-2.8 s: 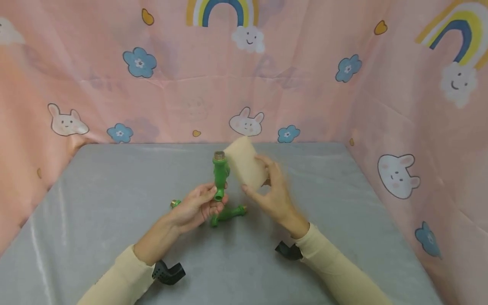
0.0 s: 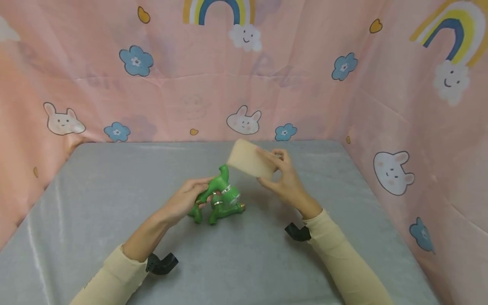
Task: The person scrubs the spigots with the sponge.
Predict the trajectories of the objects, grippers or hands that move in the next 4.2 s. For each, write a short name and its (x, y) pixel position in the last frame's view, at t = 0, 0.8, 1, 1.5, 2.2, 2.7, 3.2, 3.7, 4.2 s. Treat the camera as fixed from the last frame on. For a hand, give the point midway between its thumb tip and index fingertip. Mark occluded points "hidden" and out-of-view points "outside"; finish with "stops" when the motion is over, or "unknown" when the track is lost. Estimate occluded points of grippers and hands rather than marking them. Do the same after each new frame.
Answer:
green spigot: (220, 186) (206, 188) (209, 182) (208, 178) (220, 180) (214, 179) (194, 171) (181, 167) (174, 174)
beige sponge: (251, 159) (232, 174) (237, 173) (234, 180) (250, 165) (251, 167) (258, 166) (261, 170) (259, 175)
left hand: (224, 182) (224, 183) (221, 184) (217, 183) (221, 187) (216, 184) (198, 177) (183, 172) (177, 178)
right hand: (263, 165) (250, 175) (251, 176) (250, 181) (261, 169) (261, 170) (269, 168) (272, 170) (271, 176)

